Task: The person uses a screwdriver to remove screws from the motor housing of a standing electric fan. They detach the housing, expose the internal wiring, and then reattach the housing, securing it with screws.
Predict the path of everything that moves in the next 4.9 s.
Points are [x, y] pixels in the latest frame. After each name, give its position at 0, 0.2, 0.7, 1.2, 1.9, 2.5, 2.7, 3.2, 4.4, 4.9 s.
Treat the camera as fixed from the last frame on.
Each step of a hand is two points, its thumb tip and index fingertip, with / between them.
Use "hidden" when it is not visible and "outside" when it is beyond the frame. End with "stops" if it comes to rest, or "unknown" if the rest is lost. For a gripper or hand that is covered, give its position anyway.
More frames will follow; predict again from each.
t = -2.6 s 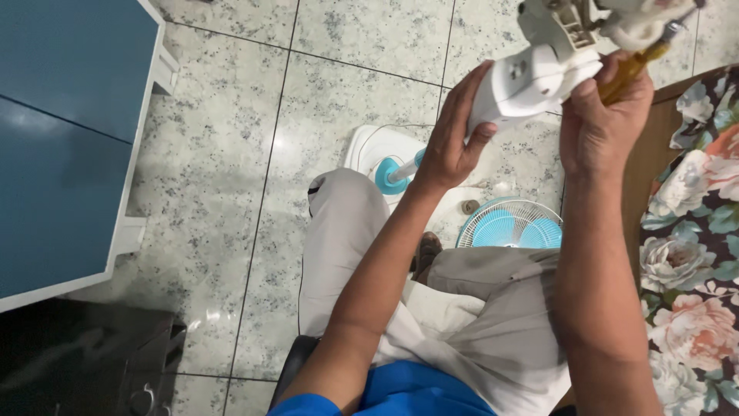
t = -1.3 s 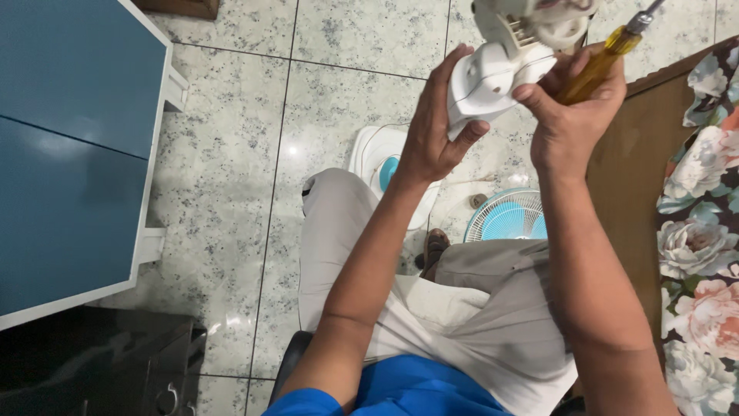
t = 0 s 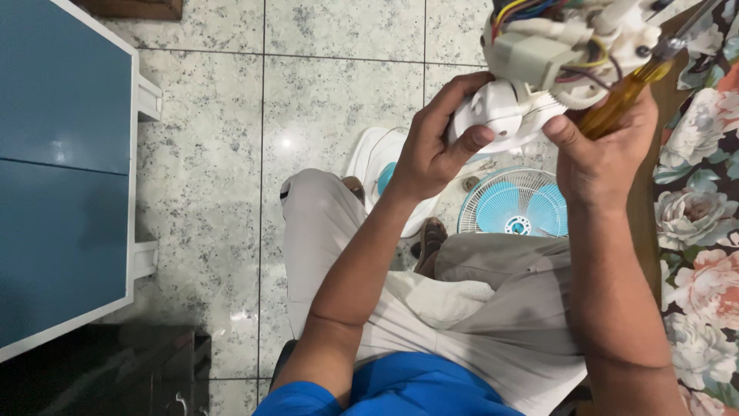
yellow-handled screwdriver: [656, 62] [653, 65] [647, 129] [635, 136] [631, 113] [628, 131] [602, 149] [581, 165] [608, 146] [598, 258]
left hand: [490, 135]/[489, 85] [493, 136]/[488, 85] [493, 137]/[483, 85] [500, 176]/[482, 69] [509, 145]/[479, 66] [477, 154]/[475, 76] [476, 144]/[475, 65] [481, 144]/[478, 71] [409, 120]/[417, 92] [690, 279]/[679, 251]
right hand: [550, 120]/[598, 56] [552, 123]/[597, 57] [540, 128]/[606, 119] [521, 132]/[588, 133] [520, 115]/[588, 118] [562, 108]/[590, 101] [524, 123]/[561, 109] [522, 119]/[558, 105] [552, 118]/[563, 127] [552, 279]/[567, 249]

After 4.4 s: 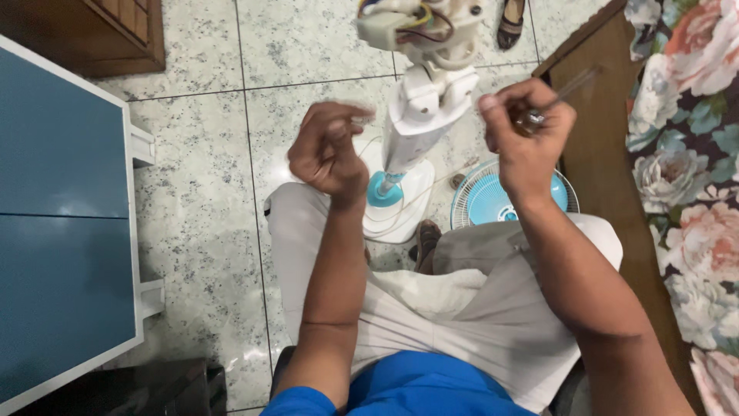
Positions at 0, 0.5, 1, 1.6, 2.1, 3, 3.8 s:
yellow-handled screwdriver: [537, 116] [540, 212] [439, 199] [541, 104] outside [481, 23] [471, 61]
white and turquoise standing fan: [418, 125] [418, 125] [418, 125] [402, 101] [409, 67] [401, 98] [411, 98]
left hand: [347, 119]/[356, 97] [601, 207]/[602, 191] [413, 134]/[452, 151] [381, 107]/[371, 75] [414, 78]/[389, 35] [384, 114]/[363, 48] [421, 145]/[388, 95]
right hand: [484, 101]/[496, 107] [513, 243]/[524, 214] [592, 265]/[598, 243] [480, 132]/[497, 128] [435, 58]/[459, 16] [422, 108]/[452, 49] [428, 111]/[437, 67]

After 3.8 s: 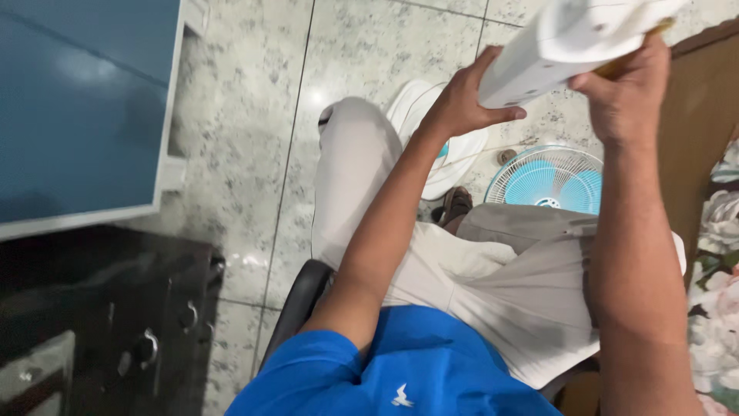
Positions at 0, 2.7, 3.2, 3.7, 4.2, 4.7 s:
white and turquoise standing fan: [543, 60] hidden hidden [651, 191] [673, 196] [679, 215]

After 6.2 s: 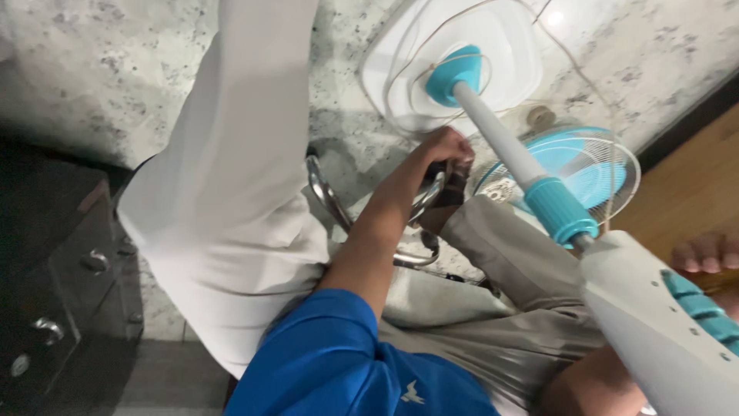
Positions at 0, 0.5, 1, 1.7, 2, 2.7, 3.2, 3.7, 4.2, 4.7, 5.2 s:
yellow-handled screwdriver: hidden hidden outside outside outside [669, 263] [651, 353] [662, 346] [652, 352] outside outside
white and turquoise standing fan: [658, 312] [662, 315] [657, 317] [648, 315] [666, 332] [706, 293] stops
left hand: [471, 157]/[467, 156] [512, 128]/[512, 123] [499, 118]/[503, 119] [505, 85]/[507, 91] [493, 135]/[493, 138] [525, 185]/[527, 184] [558, 240]/[560, 235] [576, 286]/[577, 280] [610, 311]/[580, 315] [590, 289]/[581, 293] [581, 268]/[580, 262]
right hand: outside/[727, 280] outside/[734, 279] outside/[734, 270] outside/[729, 273] outside [612, 248]/[616, 253] [597, 348]/[609, 342] [605, 333]/[615, 330] [602, 338]/[612, 341] outside/[669, 401] outside

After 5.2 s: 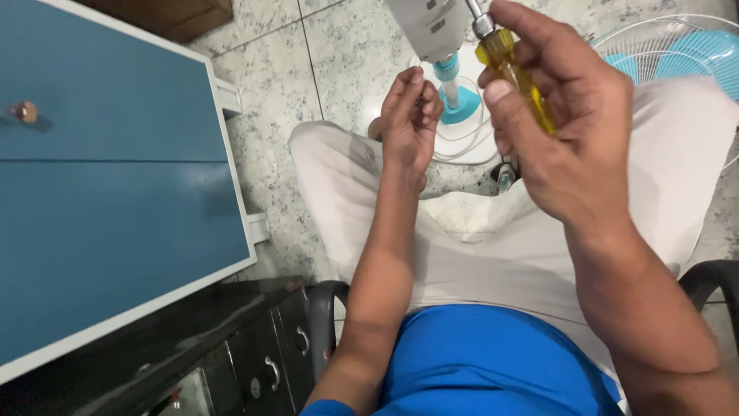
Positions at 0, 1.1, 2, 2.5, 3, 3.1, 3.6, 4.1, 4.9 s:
yellow-handled screwdriver: [492, 42] [544, 2] outside [469, 19] [457, 22] [455, 23] [465, 21] [471, 23] [478, 35]
white and turquoise standing fan: [432, 25] [432, 25] outside [397, 30] [390, 24] stops
left hand: [416, 79]/[419, 79] outside outside outside outside/[352, 3] outside/[427, 19] outside outside [493, 2]/[515, 13]
right hand: [492, 84]/[498, 11] [542, 37]/outside [476, 30]/outside [467, 39]/[493, 13] [458, 38]/[481, 3] [463, 37]/outside [460, 107]/[502, 41] [497, 102]/[516, 44] [471, 127]/[499, 76]

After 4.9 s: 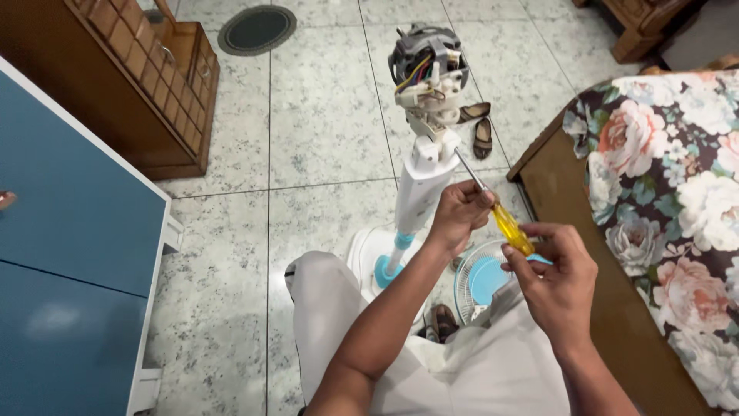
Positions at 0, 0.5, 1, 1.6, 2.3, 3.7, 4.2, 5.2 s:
right hand: [509, 247]/[523, 223] [512, 250]/[525, 225] [514, 251]/[521, 227] [514, 251]/[524, 228] [525, 240]/[522, 236] [511, 245]/[524, 227] [516, 239]/[521, 225] [517, 236]/[509, 233]

